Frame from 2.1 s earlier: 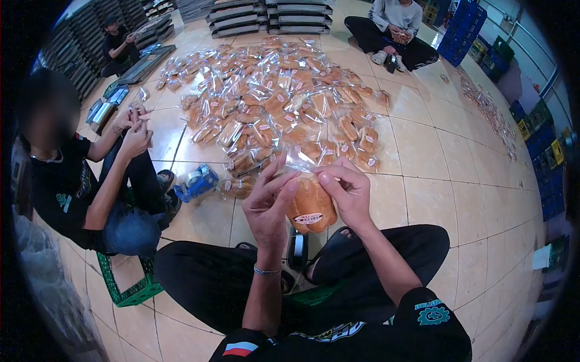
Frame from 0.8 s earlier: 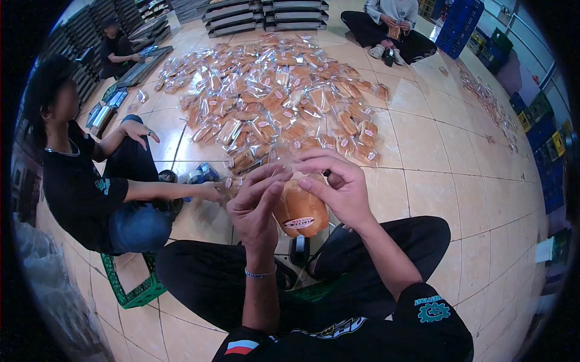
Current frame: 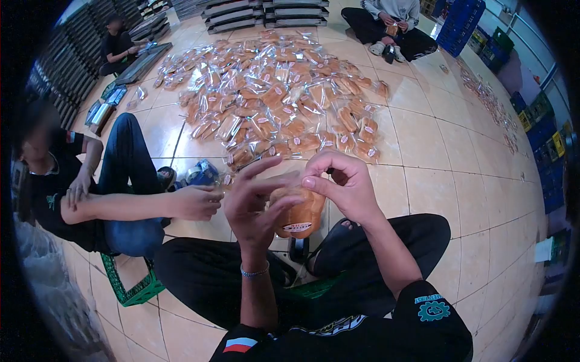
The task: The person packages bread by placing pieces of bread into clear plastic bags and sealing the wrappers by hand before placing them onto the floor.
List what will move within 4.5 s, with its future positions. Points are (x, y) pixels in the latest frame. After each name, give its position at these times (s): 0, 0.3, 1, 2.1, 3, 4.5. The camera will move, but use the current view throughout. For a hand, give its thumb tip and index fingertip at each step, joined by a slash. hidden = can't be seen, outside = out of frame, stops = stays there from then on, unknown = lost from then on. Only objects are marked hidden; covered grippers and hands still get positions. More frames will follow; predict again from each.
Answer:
bread in clear plastic bag: (297, 212) (305, 211) (304, 209) (303, 203) (279, 178) (298, 188)
left hand: (295, 187)/(288, 179) (287, 184)/(279, 183) (292, 180)/(288, 175) (291, 180)/(290, 181) (276, 171)/(262, 152) (283, 197)/(285, 180)
right hand: (304, 180)/(303, 174) (315, 171)/(314, 166) (306, 188)/(310, 184) (306, 177)/(310, 156) (296, 225)/(299, 224) (296, 175)/(287, 158)

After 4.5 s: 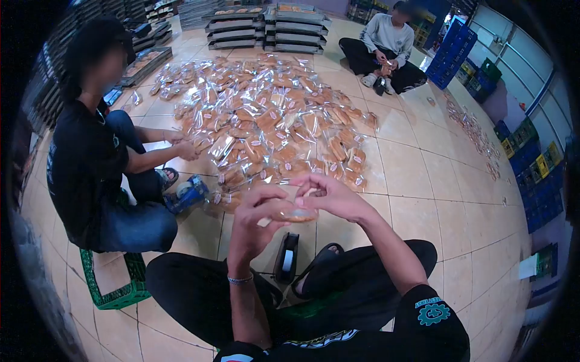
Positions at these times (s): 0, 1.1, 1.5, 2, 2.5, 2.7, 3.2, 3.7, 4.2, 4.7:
bread in clear plastic bag: (292, 212) (418, 124) hidden hidden hidden hidden hidden hidden hidden hidden
bread in clear plastic bag: (317, 167) (317, 167) (317, 167) (303, 158) (313, 188) (354, 210) (271, 188) (347, 201) (363, 189) (368, 185)
left hand: (285, 219)/(290, 202) (290, 224)/(271, 183) (298, 224)/(287, 191) (294, 223)/(282, 192) (301, 216)/(287, 187) (304, 226)/(292, 198) (250, 186)/(239, 174) (310, 209)/(304, 196) (297, 191)/(277, 168) (295, 197)/(287, 176)
right hand: (299, 199)/(290, 182) (406, 174)/(396, 175) (326, 196)/(331, 185) (312, 170)/(315, 175) (309, 200)/(310, 147) (306, 206)/(304, 188) (323, 211)/(323, 208) (322, 186)/(328, 154) (300, 202)/(308, 171) (307, 194)/(310, 167)

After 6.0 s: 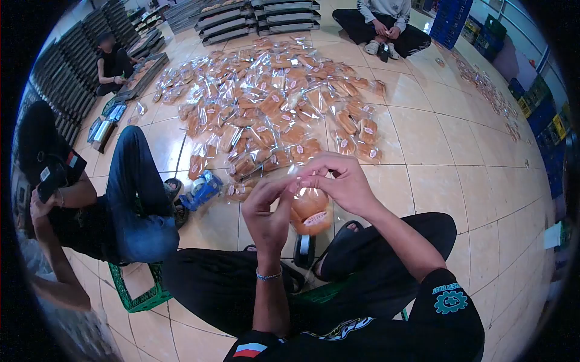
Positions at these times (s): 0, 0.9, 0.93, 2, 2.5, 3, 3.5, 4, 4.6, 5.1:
bread in clear plastic bag: (310, 209) (295, 191) (295, 191) (305, 194) (280, 188) (275, 187) (274, 189) (281, 190) (340, 194) hidden
left hand: (296, 185)/(295, 179) (299, 189)/(291, 179) (300, 189)/(292, 180) (305, 195)/(294, 169) (286, 185)/(266, 165) (281, 183)/(260, 163) (283, 186)/(265, 164) (282, 199)/(273, 176) (310, 206)/(291, 161) (298, 202)/(288, 172)
right hand: (305, 181)/(305, 178) (312, 181)/(308, 175) (312, 181)/(308, 175) (308, 192)/(302, 168) (303, 227)/(307, 228) (303, 205)/(305, 206) (293, 157)/(291, 147) (290, 176)/(287, 173) (351, 175)/(348, 172) (280, 163)/(284, 158)

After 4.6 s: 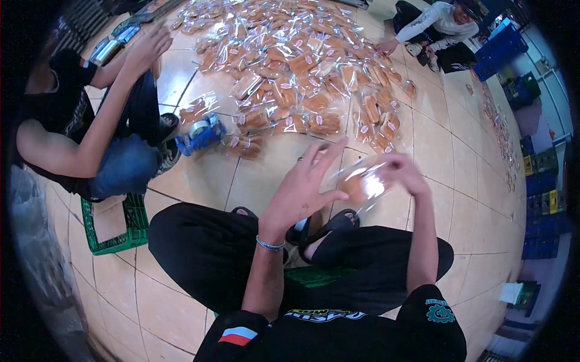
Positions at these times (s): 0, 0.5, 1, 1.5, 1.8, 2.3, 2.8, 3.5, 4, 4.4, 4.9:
bread in clear plastic bag: (324, 122) (324, 122) (277, 113) (335, 167) (322, 155) (326, 170) (314, 168) (312, 161) (327, 182) (325, 187) (321, 191)
left hand: (348, 195)/(343, 138) (336, 187)/(334, 150) (263, 144)/(241, 128) (351, 185)/(342, 148) (307, 146)/(286, 120) (352, 185)/(338, 148) (331, 157)/(315, 133) (328, 153)/(293, 117) (334, 163)/(334, 147) (329, 165)/(333, 156) (331, 167)/(332, 156)
right hand: (380, 170)/(377, 165) (300, 129)/(304, 124) (273, 106)/(264, 84) (357, 160)/(356, 135) (384, 144)/(381, 144) (370, 150)/(368, 143) (341, 159)/(336, 147) (344, 156)/(366, 120) (354, 158)/(352, 146) (350, 163)/(344, 158) (353, 157)/(351, 142)

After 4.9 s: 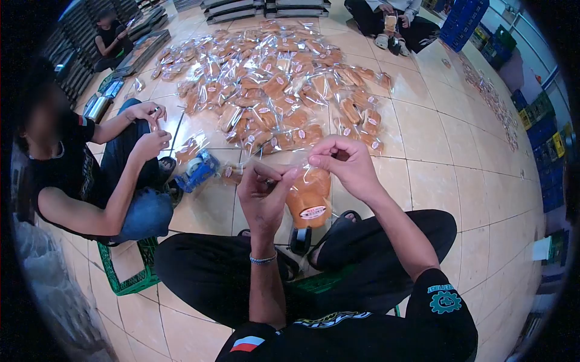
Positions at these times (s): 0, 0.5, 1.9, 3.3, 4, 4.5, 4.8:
bread in clear plastic bag: (308, 198) (309, 192) (304, 192) (275, 171) (294, 179) (298, 176) (311, 191)
left hand: (294, 172)/(292, 162) (295, 170)/(293, 168) (288, 172)/(287, 174) (278, 169)/(255, 149) (294, 192)/(284, 160) (305, 188)/(298, 166) (318, 200)/(305, 170)
right hand: (311, 158)/(309, 146) (316, 164)/(318, 161) (307, 176)/(309, 166) (305, 190)/(306, 191) (289, 157)/(288, 149) (303, 159)/(301, 148) (320, 174)/(318, 166)

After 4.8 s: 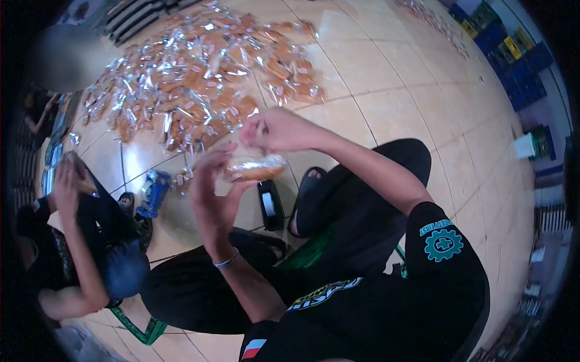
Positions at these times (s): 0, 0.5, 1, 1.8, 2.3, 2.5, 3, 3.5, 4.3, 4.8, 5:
bread in clear plastic bag: (255, 167) (383, 29) hidden hidden hidden hidden hidden hidden hidden hidden hidden
bread in clear plastic bag: (239, 111) (239, 111) (238, 107) (224, 149) (179, 170) (225, 156) (238, 162) (229, 158) (238, 168) stops
left hand: (255, 179)/(226, 153) (213, 162)/(186, 145) (188, 155)/(181, 151) (251, 149)/(221, 123) (195, 156)/(179, 148) (233, 152)/(205, 139) (228, 142)/(200, 130) (218, 143)/(187, 133) (212, 150)/(207, 141) stops
right hand: (247, 149)/(245, 141) (375, 68)/(368, 67) (240, 102)/(249, 89) (238, 128)/(228, 103) (282, 129)/(283, 127) (269, 129)/(268, 128) (236, 152)/(233, 114) (234, 140)/(231, 101) (240, 134)/(227, 128) (241, 138)/(227, 131) (241, 142)/(226, 135)

